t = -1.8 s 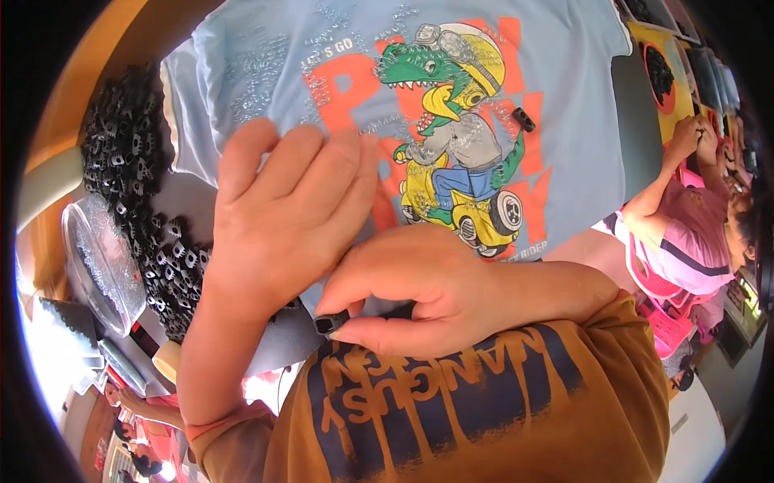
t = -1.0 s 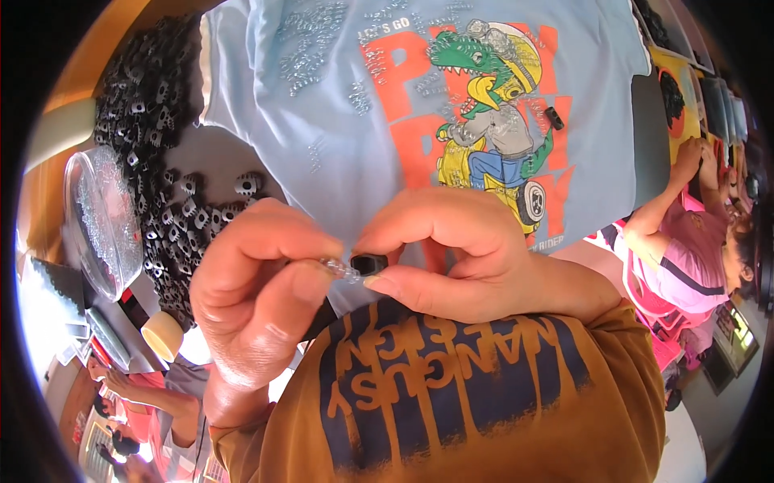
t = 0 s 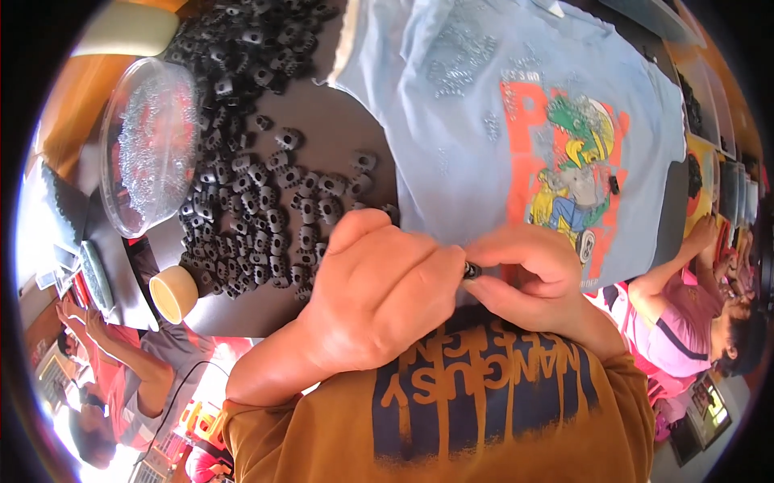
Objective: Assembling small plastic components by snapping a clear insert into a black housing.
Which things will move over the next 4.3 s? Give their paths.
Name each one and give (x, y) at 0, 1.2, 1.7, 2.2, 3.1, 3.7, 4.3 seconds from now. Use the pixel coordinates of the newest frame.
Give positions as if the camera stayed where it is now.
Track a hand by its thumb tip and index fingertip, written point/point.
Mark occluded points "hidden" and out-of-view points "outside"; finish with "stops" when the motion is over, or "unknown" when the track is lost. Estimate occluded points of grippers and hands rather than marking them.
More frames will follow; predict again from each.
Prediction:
black plastic housing: (472, 270) (475, 259) (465, 254) (467, 270) (468, 257) (478, 257) (704, 91)
black plastic plunger insert: hidden hidden (436, 246) (452, 260) (456, 252) hidden hidden
left hand: (430, 256)/(451, 255) (249, 129)/(247, 113) (428, 258)/(436, 225) (444, 268)/(454, 238) (440, 259)/(464, 218) (446, 261)/(483, 219) (437, 271)/(465, 244)
right hand: (469, 288)/(468, 264) (471, 278)/(471, 253) (473, 276)/(469, 252) (473, 285)/(472, 262) (471, 275)/(471, 255) (490, 272)/(478, 265) (707, 115)/(700, 90)

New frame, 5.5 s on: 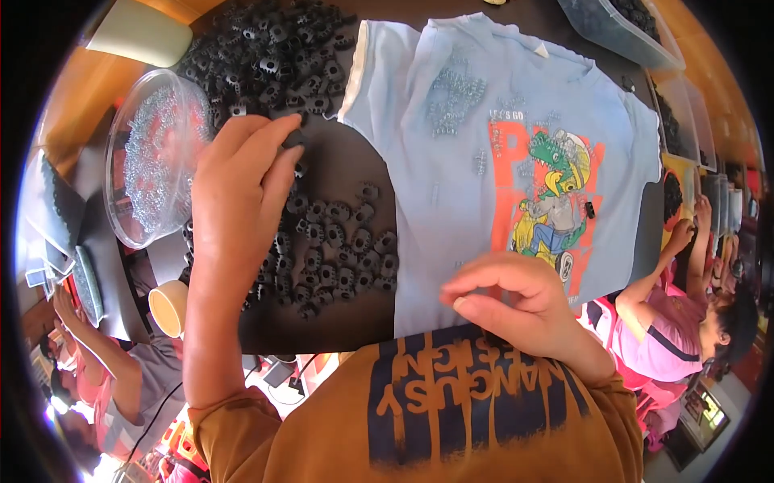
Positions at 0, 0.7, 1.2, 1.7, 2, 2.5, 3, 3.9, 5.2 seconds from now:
black plastic housing: hidden (419, 316) (437, 305) (459, 289) (457, 294) (480, 265) (475, 263) (469, 284) (466, 274)
small metal spring: hidden hidden hidden hidden hidden hidden (459, 236) (461, 274) (461, 268)
black plastic plunger insert: hidden hidden hidden hidden hidden hidden (416, 236) (427, 269) hidden
left hand: (288, 155)/(292, 124) (402, 317)/(414, 286) (416, 317)/(426, 299) (338, 198)/(340, 179) (334, 187)/(337, 179) (413, 202)/(418, 188) (445, 241)/(446, 231) (452, 280)/(446, 267) (454, 261)/(447, 248)
right hand: (464, 305)/(450, 295) (431, 315)/(424, 281) (438, 325)/(435, 298) (466, 298)/(460, 276) (459, 316)/(453, 288) (468, 288)/(469, 264) (463, 281)/(469, 253) (451, 308)/(463, 256) (448, 295)/(463, 251)

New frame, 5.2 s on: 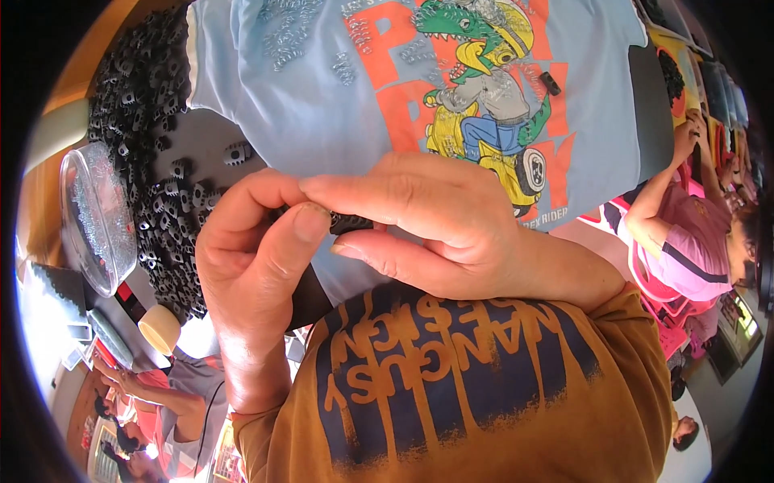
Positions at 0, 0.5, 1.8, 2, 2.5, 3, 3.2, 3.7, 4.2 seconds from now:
black plastic housing: (351, 223) (352, 226) (357, 218) (356, 222) (356, 226) (356, 233) (355, 232) (348, 244) (358, 228)
small metal spring: (334, 220) (329, 220) (354, 217) (349, 222) (345, 227) (341, 235) (340, 238) (336, 246) hidden
black plastic plunger insert: hidden hidden (296, 221) (316, 221) (314, 230) (333, 234) (338, 231) (318, 246) hidden
left hand: (313, 216)/(312, 199) (303, 226)/(310, 203) (283, 241)/(274, 207) (305, 236)/(292, 195) (300, 243)/(300, 212) (316, 246)/(320, 226) (319, 241)/(326, 220) (302, 255)/(302, 236) (320, 237)/(338, 217)
right hand: (347, 252)/(316, 200) (348, 257)/(304, 198) (369, 250)/(340, 210) (366, 251)/(340, 212) (352, 252)/(340, 219) (362, 257)/(345, 221) (360, 250)/(349, 215) (351, 266)/(337, 238) (368, 246)/(354, 219)

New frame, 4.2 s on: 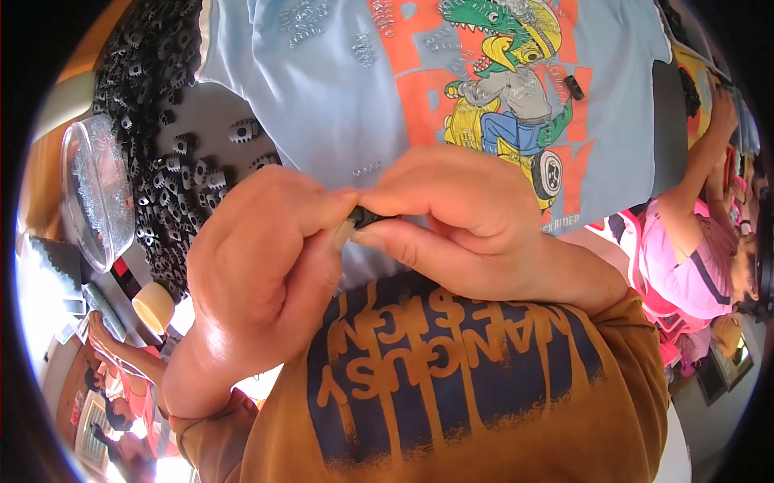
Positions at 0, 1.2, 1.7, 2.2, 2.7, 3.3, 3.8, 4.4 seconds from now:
black plastic housing: (368, 217) (464, 172) hidden hidden hidden hidden hidden hidden
black plastic housing: hidden hidden hidden hidden (295, 95) (450, 208) (442, 251) (430, 245)
small metal spring: (366, 169) (366, 169) (366, 169) (366, 169) (366, 169) (379, 177) (431, 272) hidden
left hand: (327, 224)/(349, 204) (319, 212)/(279, 143) (172, 114)/(169, 106) (157, 199)/(172, 166) (209, 247)/(236, 228) (359, 195)/(353, 181) (400, 265)/(391, 254) (400, 266)/(386, 253)
right hand: (376, 236)/(364, 208) (468, 200)/(458, 151) unknown

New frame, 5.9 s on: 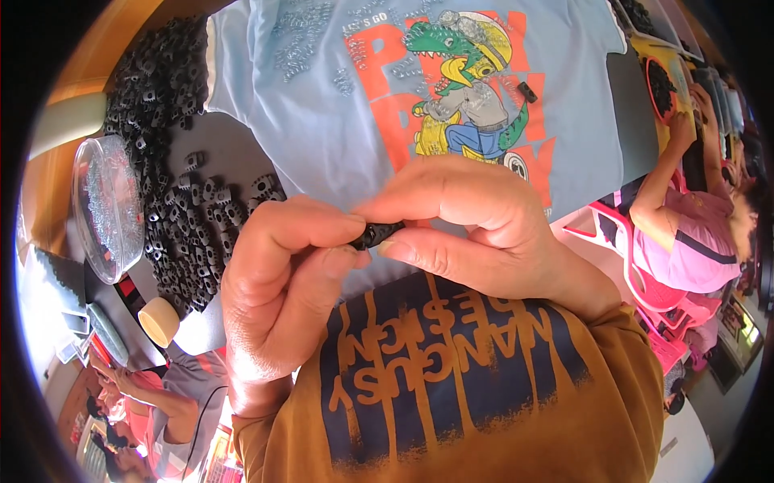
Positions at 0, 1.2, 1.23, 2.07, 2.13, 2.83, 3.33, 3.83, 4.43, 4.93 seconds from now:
black plastic housing: (383, 231) (402, 229) (404, 228) (395, 205) (400, 206) (357, 152) hidden hidden hidden hidden
black plastic plunger insert: (360, 240) (376, 232) (377, 233) (372, 202) (383, 203) (339, 153) hidden hidden hidden hidden
left hand: (339, 256)/(344, 226) (350, 247)/(363, 219) (351, 247)/(364, 219) (360, 243)/(367, 156) (368, 234)/(369, 153) (348, 236)/(310, 176) (283, 234)/(267, 205) (197, 163)/(188, 149) (135, 181)/(148, 155) (189, 132)/(179, 130)
right hand: (389, 248)/(369, 224) (412, 244)/(397, 209) (414, 245)/(399, 210) (401, 222)/(391, 201) (407, 221)/(396, 197) (372, 163)/(363, 135) unknown

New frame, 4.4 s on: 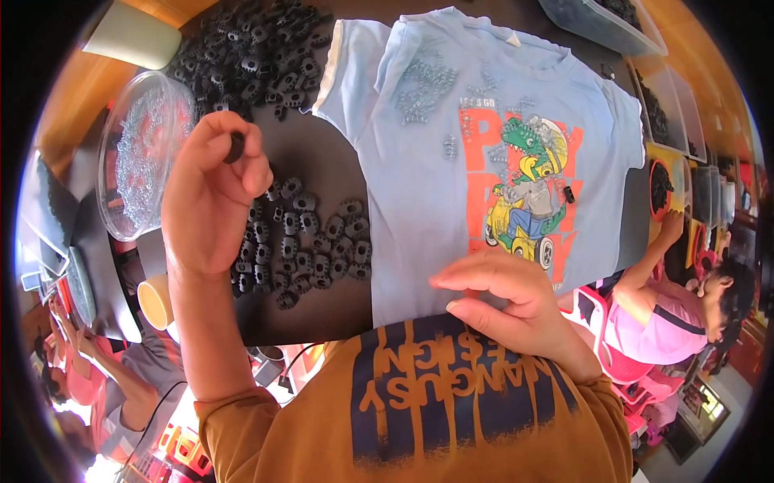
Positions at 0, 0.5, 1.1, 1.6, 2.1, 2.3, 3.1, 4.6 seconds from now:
black plastic housing: hidden hidden (341, 254) (411, 257) (460, 259) (492, 256) (480, 276) (492, 276)
black plastic plunger insert: hidden hidden (409, 243) (461, 230) (438, 220) (437, 209) stops
left hand: (219, 143)/(244, 124) (276, 121)/(262, 114) (397, 257)/(389, 228) (448, 230)/(452, 225) (422, 230)/(426, 212) (420, 216)/(419, 205) (427, 138)/(434, 121) (463, 289)/(468, 275)
right hand: (454, 309)/(446, 287) (461, 309)/(453, 289) (450, 280)/(441, 261) (453, 288)/(463, 275) (448, 269)/(461, 248) (475, 269)/(483, 241) (461, 287)/(488, 264) (474, 291)/(492, 263)

